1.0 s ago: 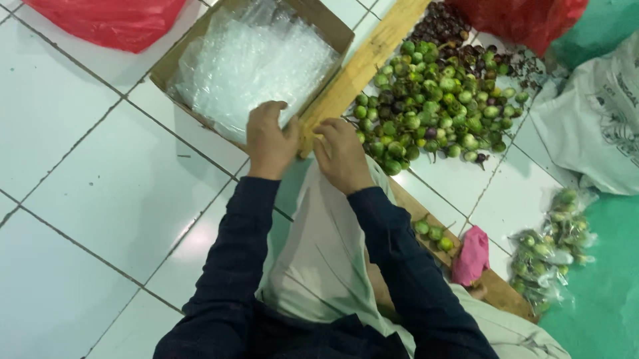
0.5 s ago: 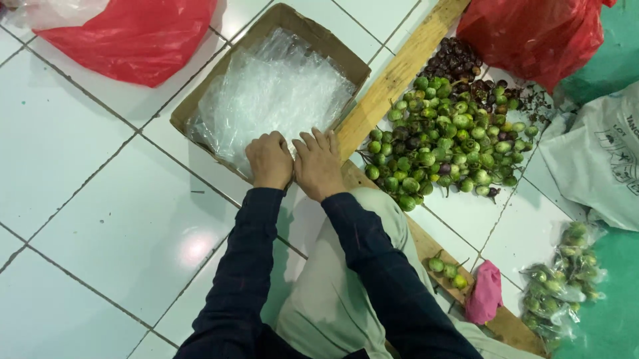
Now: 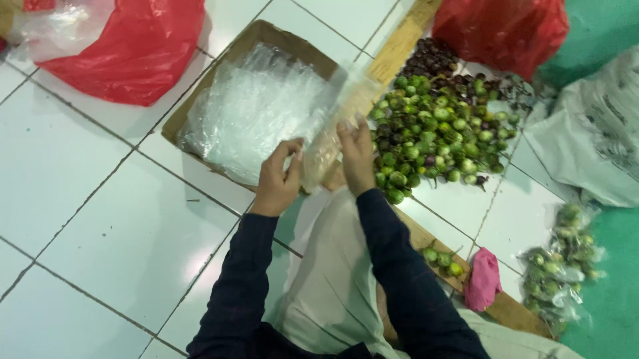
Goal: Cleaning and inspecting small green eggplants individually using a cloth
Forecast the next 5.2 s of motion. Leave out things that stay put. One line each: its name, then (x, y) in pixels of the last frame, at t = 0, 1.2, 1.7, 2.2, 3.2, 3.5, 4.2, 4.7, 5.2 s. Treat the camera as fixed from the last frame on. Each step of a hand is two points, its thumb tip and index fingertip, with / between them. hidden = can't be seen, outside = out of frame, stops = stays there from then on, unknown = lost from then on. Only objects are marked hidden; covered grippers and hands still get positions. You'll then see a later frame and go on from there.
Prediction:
small clear plastic bag: (337, 122) (517, 251) (486, 231) (468, 216) (482, 247) (478, 244) (484, 242) (473, 238) (470, 237)
small yellow-green eggplant: (455, 269) (455, 269) (455, 269) (456, 267) (485, 249) (489, 246) (492, 244) (484, 240) (476, 236)
small green eggplant: (444, 260) (444, 260) (444, 260) (444, 260) (444, 260) (444, 260) (444, 260) (444, 260) (437, 247)
left hand: (297, 153)/(303, 152) (499, 260)/(515, 232) (481, 219)/(484, 217) (462, 208)/(463, 206) (488, 251)/(508, 245) (480, 252)/(502, 237) (466, 232)/(473, 232) (466, 221)/(474, 219) (468, 217)/(472, 217)
right hand: (342, 126)/(356, 116) (534, 261)/(537, 248) (506, 256)/(518, 244) (449, 275)/(453, 263) (477, 255)/(487, 242) (473, 252)/(472, 250) (495, 252)/(499, 256) (453, 262)/(457, 245) (443, 265)/(438, 253)

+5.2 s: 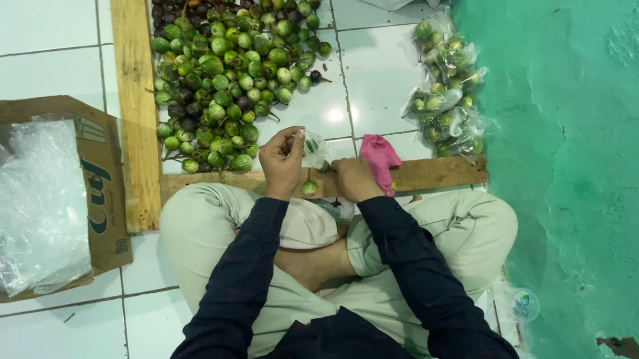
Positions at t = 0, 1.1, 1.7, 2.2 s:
small clear plastic bag: (313, 149) (331, 149) (318, 143) (318, 140)
small green eggplant: (324, 167) hidden (317, 143) (317, 139)
small pale green eggplant: (310, 187) hidden (308, 188) (324, 153)
left hand: (296, 134)/(301, 129) (329, 142)/(334, 141) (303, 131)/(310, 131) (307, 131)/(313, 132)
right hand: (339, 178)/(331, 170) (331, 147)/(333, 144) (308, 193)/(312, 179) (320, 162)/(317, 145)

